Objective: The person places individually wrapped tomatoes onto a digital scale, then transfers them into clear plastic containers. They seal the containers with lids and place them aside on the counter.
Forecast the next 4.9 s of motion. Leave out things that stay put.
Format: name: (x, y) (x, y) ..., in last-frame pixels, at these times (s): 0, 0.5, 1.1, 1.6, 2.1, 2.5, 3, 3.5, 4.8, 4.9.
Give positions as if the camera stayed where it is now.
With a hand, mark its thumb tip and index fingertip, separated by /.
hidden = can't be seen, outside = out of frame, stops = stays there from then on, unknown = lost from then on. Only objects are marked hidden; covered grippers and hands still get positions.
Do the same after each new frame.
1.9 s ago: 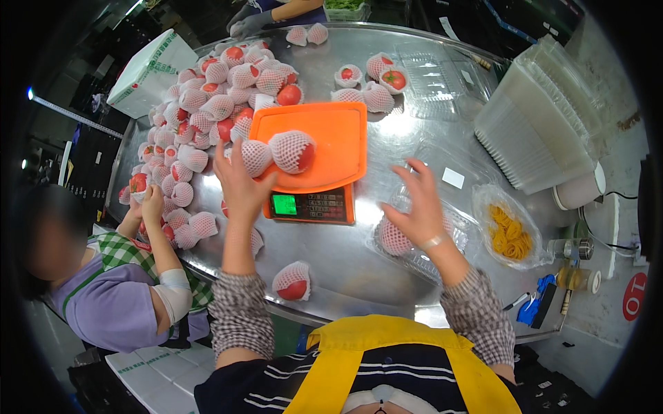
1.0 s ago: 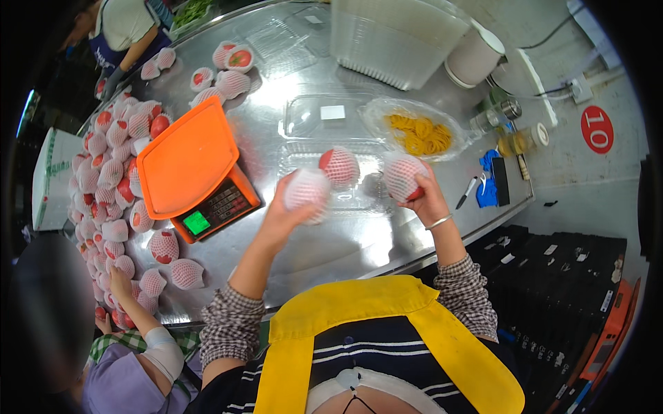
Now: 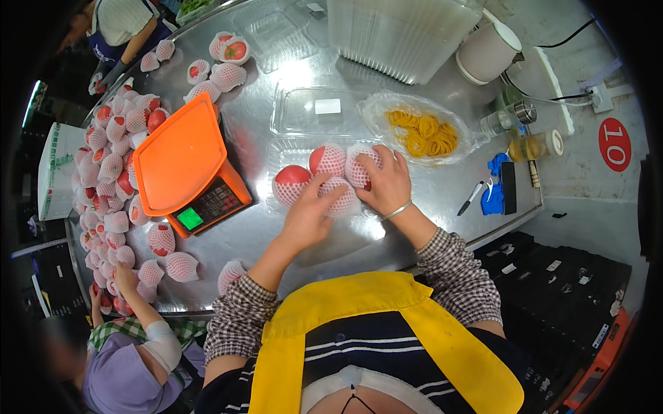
tomato in white foam net: (337, 196) (316, 201) (353, 199) (348, 195) stops
tomato in white foam net: (363, 166) (361, 186) (363, 169) (372, 167) (360, 165) (359, 163) (361, 163) (339, 159) (346, 161) (346, 161)
tomato in white foam net: (327, 161) (327, 161) (327, 161) (329, 167) (325, 166) (324, 165) (308, 171) stops
clear plastic clamshell container: (325, 148) (325, 148) (325, 148) (325, 148) (325, 148) (325, 148) (325, 148) (309, 152) (303, 151) (303, 151)
left hand: (326, 218)/(345, 189) (310, 221)/(307, 181) (357, 198)/(349, 161) (328, 185)/(336, 153) (324, 184)/(332, 155) (324, 183)/(333, 152) (287, 143)/(272, 120) (267, 166)/(260, 155) (240, 174)/(237, 164) (242, 169)/(243, 161)
right hand: (362, 187)/(359, 161) (363, 208)/(361, 179) (353, 186)/(371, 147) (385, 150)/(369, 147) (356, 165)/(373, 142) (376, 180)/(360, 147) (368, 181)/(364, 147) (346, 178)/(341, 146) (361, 152)/(370, 126) (361, 145)/(370, 123)

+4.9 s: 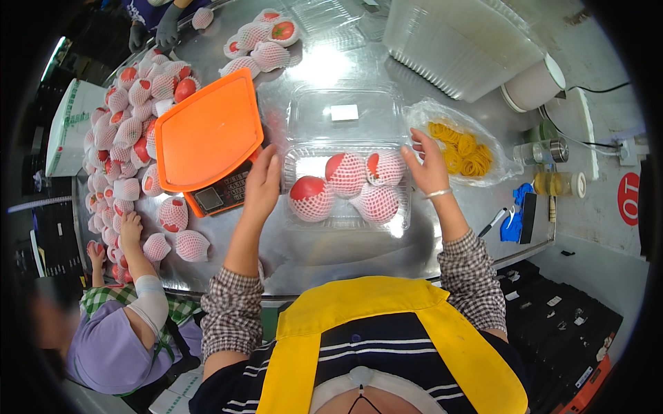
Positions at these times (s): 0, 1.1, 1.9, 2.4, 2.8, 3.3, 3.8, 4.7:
tomato in white foam net: (311, 198) (295, 190) (241, 290) (289, 277) (301, 273) (328, 265) (369, 216) (411, 227)
left hand: (274, 156)/(274, 148) (299, 229)/(280, 208) (240, 232)/(276, 204) (254, 218)/(264, 201) (254, 201)/(269, 186) (244, 198)/(265, 165) (213, 197)/(256, 158) (234, 194)/(296, 154)
right hand: (400, 152)/(411, 131) (316, 220)/(301, 184) (300, 258)/(297, 216) (306, 250)/(321, 195) (317, 244)/(317, 200) (344, 226)/(329, 187) (397, 164)/(356, 154) (429, 170)/(377, 170)

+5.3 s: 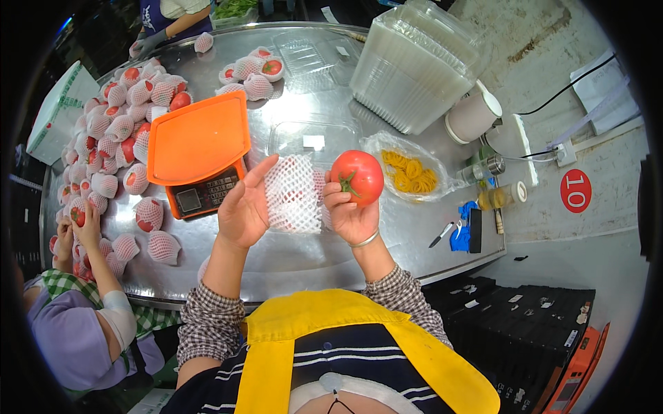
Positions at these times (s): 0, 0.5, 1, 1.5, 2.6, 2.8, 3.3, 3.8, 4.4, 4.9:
tomato in white foam net: (356, 178) (347, 181) (299, 176) (254, 190) (157, 191) (155, 191) (158, 185) (163, 181) (225, 187) (310, 269)
left hand: (239, 182)/(278, 158) (344, 232)/(343, 181) (315, 233)/(301, 183) (272, 238)/(241, 192) (182, 217)/(154, 195) (178, 217)/(153, 193) (182, 219)/(156, 191) (192, 219)/(157, 189) (171, 221)/(172, 194) (277, 253)/(277, 227)
right hand: (372, 172)/(332, 171) (368, 174)/(328, 168) (331, 164)/(286, 162) (293, 171)/(251, 173) (193, 168)/(163, 180) (191, 167)/(162, 180) (204, 160)/(168, 177) (214, 158)/(176, 172) (256, 177)/(233, 168) (331, 267)/(299, 250)

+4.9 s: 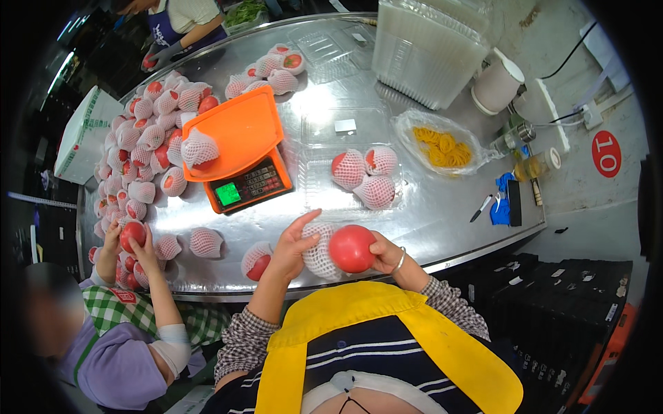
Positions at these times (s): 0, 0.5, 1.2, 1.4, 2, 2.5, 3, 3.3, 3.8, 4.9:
tomato in white foam net: (376, 191) (376, 191) (376, 191) (376, 191) (376, 191) (376, 191) (376, 191) (376, 191) (364, 184) (259, 137)
tomato in white foam net: (380, 159) (380, 159) (380, 159) (380, 159) (380, 159) (373, 163) (369, 138) (240, 111) (236, 120) (236, 120)
tomato in white foam net: (348, 168) (348, 168) (348, 168) (348, 168) (348, 168) (347, 169) (267, 146) (207, 138) (198, 143) (198, 143)
tomato in white foam net: (350, 248) (374, 243) (411, 251) (421, 231) (457, 217) stops
left hand: (317, 236)/(316, 211) (374, 246)/(385, 218) (408, 256)/(416, 247) (423, 272)/(427, 264) (356, 234)/(356, 223) (343, 180)/(356, 159) (282, 169)/(254, 130) (209, 155)/(198, 124) (262, 270)/(243, 238) (278, 273)/(265, 247)
right hand: (371, 244)/(339, 231) (370, 265)/(371, 226) (397, 256)/(400, 224) (423, 226)/(415, 215) (462, 215)/(462, 206) (386, 173)/(375, 154) (376, 160)/(369, 126) (250, 125)/(239, 117) (375, 199)/(353, 180) (272, 169)/(259, 137)

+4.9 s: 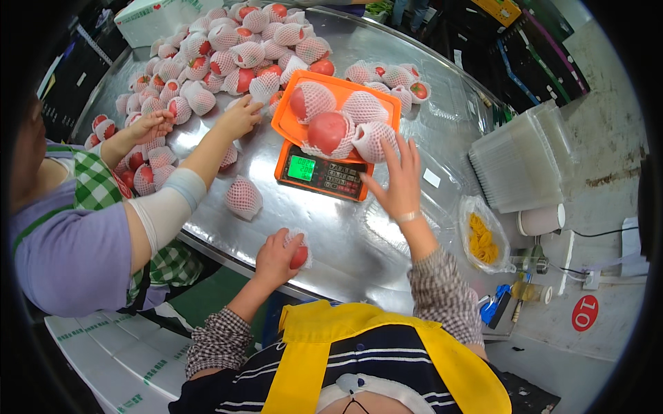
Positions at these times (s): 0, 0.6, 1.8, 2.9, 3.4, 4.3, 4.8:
tomato in white foam net: (374, 141) (377, 140) (432, 223) (414, 222) (410, 225) (415, 237) (405, 232)
large tomato in white foam net: (329, 135) (329, 135) (328, 133) (383, 223) (379, 224) (388, 225) (392, 215)
left hand: (298, 266)/(304, 237) (278, 251)/(284, 222) (332, 152)/(331, 105) (376, 240)/(397, 210) (396, 218)/(402, 212) (388, 238)/(403, 216) (343, 123)/(344, 83)
right hand: (372, 179)/(387, 147) (349, 281)/(347, 271) (455, 219)/(437, 206) (418, 234)/(437, 215) (412, 232)/(434, 216) (420, 239)/(440, 223) (410, 219)/(435, 196)

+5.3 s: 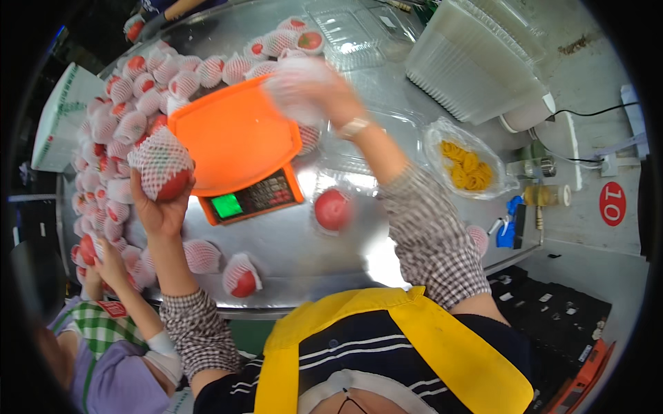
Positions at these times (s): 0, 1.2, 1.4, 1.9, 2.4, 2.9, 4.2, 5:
tomato in white foam net: (375, 189) (375, 189) (375, 189) (375, 189) (369, 186) (366, 185) (360, 184) (360, 184)
tomato in white foam net: (298, 89) (442, 221) (440, 228) (432, 229) (418, 216) (399, 210) (418, 192) (418, 192)
tomato in white foam net: (163, 166) (372, 222) (368, 220) (359, 221) stops
clear plastic clamshell container: (368, 169) (368, 169) (368, 169) (368, 169) (368, 169) (368, 169) (368, 169) (385, 198)
left hand: (146, 164)/(173, 146) (365, 240)/(382, 205) (361, 238)/(380, 206) (364, 220)/(388, 193) (383, 204)/(387, 174) (370, 199)/(368, 169) (329, 190)/(318, 161) (344, 224)/(333, 222)
right hand: (313, 93)/(304, 75) (442, 220)/(446, 203) (434, 231)/(442, 213) (425, 233)/(433, 216) (404, 230)/(424, 199) (388, 226)/(403, 194) (413, 190)/(423, 173) (432, 213)/(438, 205)

